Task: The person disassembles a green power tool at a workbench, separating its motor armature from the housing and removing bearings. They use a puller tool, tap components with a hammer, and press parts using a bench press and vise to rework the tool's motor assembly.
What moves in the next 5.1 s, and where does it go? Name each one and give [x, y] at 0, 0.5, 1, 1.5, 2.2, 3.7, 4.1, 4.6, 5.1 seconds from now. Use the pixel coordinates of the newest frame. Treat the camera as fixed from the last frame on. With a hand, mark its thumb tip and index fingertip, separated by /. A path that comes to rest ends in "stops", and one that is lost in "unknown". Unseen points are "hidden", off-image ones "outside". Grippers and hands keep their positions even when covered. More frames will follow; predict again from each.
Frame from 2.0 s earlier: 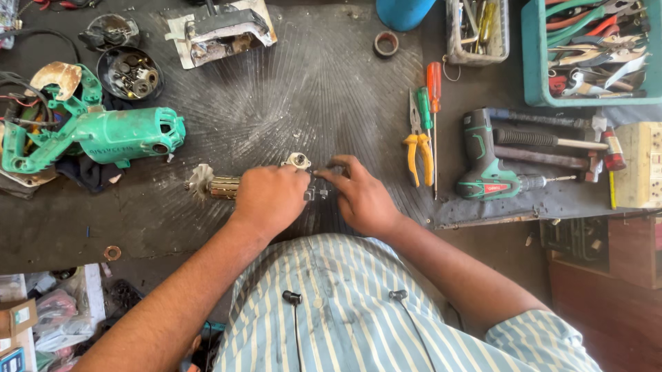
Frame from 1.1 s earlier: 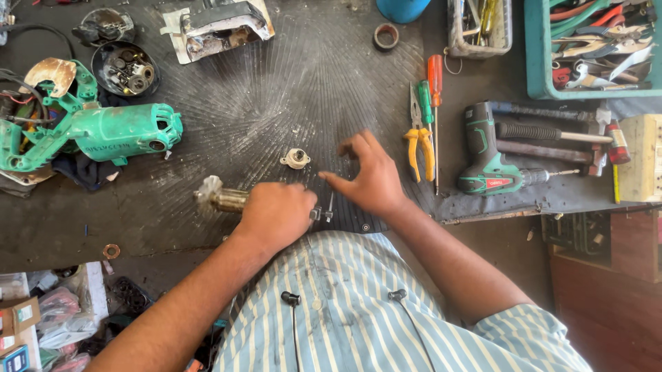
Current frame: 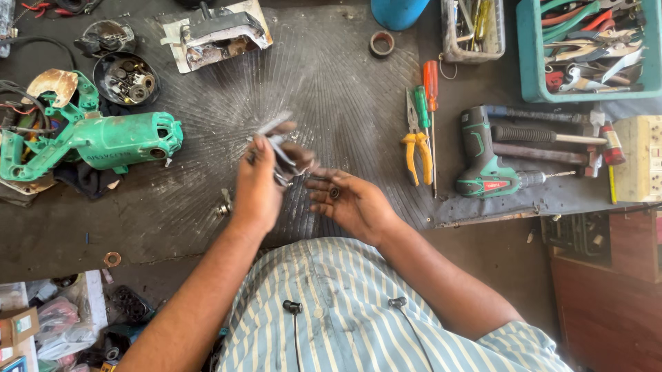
black bearing puller: [282, 155] [216, 142] stops
small ball bearing: [334, 192] [334, 202] [324, 206] [326, 219] hidden [276, 98] stops
silver flange with spindle: [294, 164] [294, 164] [294, 164] [294, 164] [294, 164] [290, 168] [301, 142] [285, 75] [283, 86]
left hand: [248, 129]/[282, 122] [290, 185]/[279, 156] [316, 219]/[314, 200] [319, 235]/[319, 218] [300, 222]/[299, 204] [153, 210]/[154, 198] [151, 212]/[152, 204] [151, 215]/[153, 208] [149, 225]/[149, 217]
right hand: [336, 174]/[313, 171] [337, 180]/[301, 166] [322, 212]/[313, 202] [329, 225]/[315, 224] [332, 224]/[315, 217] [268, 167]/[271, 159] [263, 142]/[268, 133] [233, 73]/[236, 64] [217, 90]/[224, 86]

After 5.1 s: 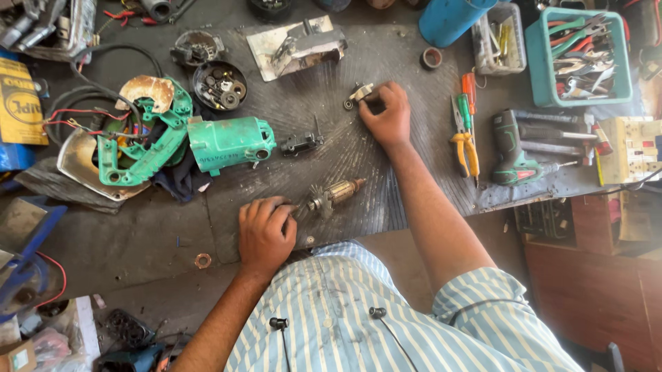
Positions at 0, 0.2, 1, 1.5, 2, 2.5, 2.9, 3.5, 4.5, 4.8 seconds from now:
motor armature with fan: [338, 193] [338, 193] [338, 197] [410, 205] [416, 190] [425, 187] [419, 188] [419, 196] stops
black bearing puller: [302, 144] [302, 144] [302, 144] [302, 144] [311, 142] [328, 153] [359, 184] [372, 203] stops
left hand: [288, 216]/[290, 209] [287, 217]/[289, 210] [338, 204]/[335, 187] [422, 205]/[423, 192] [368, 152]/[369, 112] [398, 135]/[376, 102] [430, 166]/[410, 129] [437, 196]/[449, 160] [436, 204]/[456, 164] [438, 205]/[457, 163]
right hand: [357, 95]/[367, 92] [359, 99]/[368, 93] [354, 202]/[342, 177] [417, 222]/[407, 182] [430, 209]/[428, 157] [442, 195]/[438, 171] [427, 192]/[431, 172] [430, 206]/[424, 166] stops

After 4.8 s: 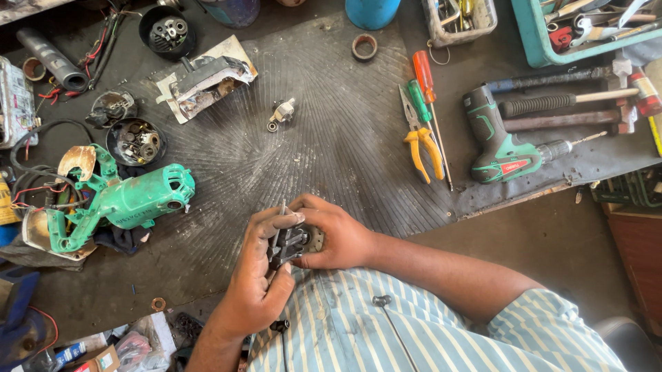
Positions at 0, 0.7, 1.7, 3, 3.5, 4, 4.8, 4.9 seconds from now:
left hand: [287, 270]/[295, 220] [277, 284]/[262, 250] [260, 319]/[259, 267] [249, 330]/[255, 257] [252, 313]/[249, 238] [301, 268]/[295, 229] [292, 248]/[292, 223] [284, 246]/[277, 212]
right hand: [297, 264]/[281, 221] [307, 248]/[294, 220] [302, 254]/[288, 225] [302, 251]/[289, 225] [301, 251]/[290, 224] [307, 247]/[294, 221] stops

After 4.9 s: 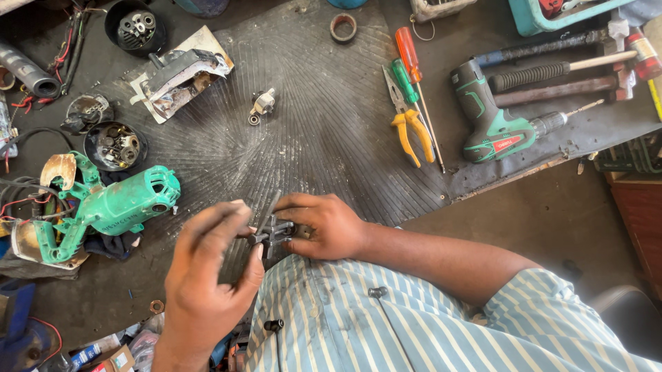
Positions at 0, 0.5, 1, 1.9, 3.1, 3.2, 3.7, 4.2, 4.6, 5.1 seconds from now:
motor armature with fan: [301, 230] [303, 229] [298, 239] [299, 238] [305, 227] [304, 231] [304, 232] [303, 244] [304, 249] [303, 251]
black bearing puller: [272, 234] [274, 231] [269, 244] [272, 245] [278, 227] [275, 233] [276, 236] [273, 252] [275, 259] [274, 260]
left hand: [257, 248]/[245, 214] [239, 246]/[262, 250] [267, 274]/[251, 225] [292, 339]/[279, 287] [270, 269]/[259, 253] [230, 257]/[221, 226] [289, 340]/[264, 278] [274, 347]/[249, 279] [281, 348]/[246, 279] [286, 358]/[280, 278]
right hand: [291, 241]/[275, 216] [291, 240]/[277, 216] [287, 253]/[271, 227] [292, 250]/[277, 224] [293, 239]/[281, 214] [294, 244]/[280, 218] [292, 245]/[279, 219] [293, 259]/[278, 230] [296, 264]/[279, 236] [297, 264]/[278, 235]

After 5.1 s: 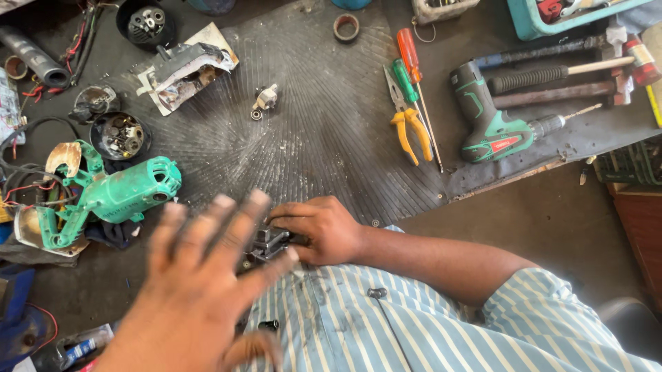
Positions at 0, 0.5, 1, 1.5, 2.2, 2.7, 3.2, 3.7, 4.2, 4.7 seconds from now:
motor armature with fan: [298, 240] [299, 240] [299, 239] [308, 222] [283, 218] [283, 218] [283, 218] [272, 213] [288, 199] [296, 167]
black bearing puller: [268, 243] [268, 248] [273, 245] [288, 221] [275, 175] [260, 176] [210, 202] [204, 203] [204, 210] [204, 210]
left hand: [275, 333]/[273, 256] [267, 309]/[241, 231] [274, 314]/[250, 231] [247, 248]/[235, 195] [252, 203]/[242, 163] [236, 174]/[213, 155] [209, 197]/[192, 177] [202, 208]/[174, 187] [236, 218]/[237, 205] [225, 226]/[224, 213]
right hand: [292, 251]/[274, 221] [290, 253]/[275, 228] [289, 252]/[274, 224] [291, 230]/[277, 209] [282, 190]/[287, 177] [280, 171]/[268, 169] [253, 138]/[240, 131] [268, 229]/[275, 200] [293, 190]/[282, 202] [296, 183]/[301, 159]

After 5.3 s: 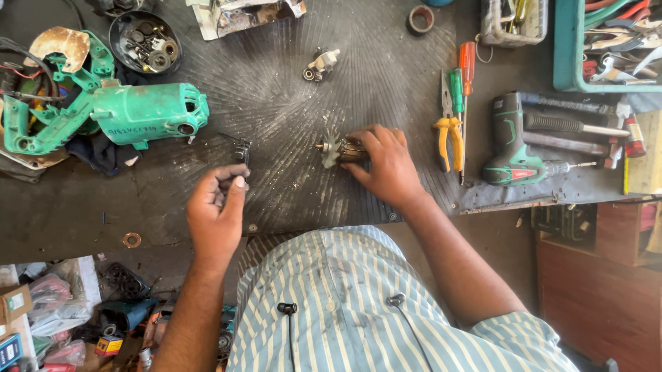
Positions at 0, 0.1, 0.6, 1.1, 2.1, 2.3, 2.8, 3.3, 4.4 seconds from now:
motor armature with fan: [349, 150] [347, 151] [328, 148] [324, 153] [354, 181] [354, 189] [364, 187] [359, 191] [348, 209]
black bearing puller: [242, 156] [242, 156] [237, 152] [238, 163] [325, 175] [330, 176] [347, 174] [364, 184] [322, 206]
left hand: [242, 181]/[242, 170] [233, 176]/[231, 163] [235, 162]/[222, 132] [252, 146]/[234, 143] [349, 166]/[331, 161] [357, 166]/[339, 164] [373, 173]/[358, 161] [385, 201]/[360, 169] [282, 289]/[316, 232]
right hand: [348, 166]/[352, 136] [345, 168]/[348, 134] [310, 176]/[325, 114] [304, 180]/[313, 118] [335, 200]/[344, 157] [337, 207]/[345, 168] [348, 204]/[355, 153] [351, 209]/[357, 161] [342, 220]/[344, 182]

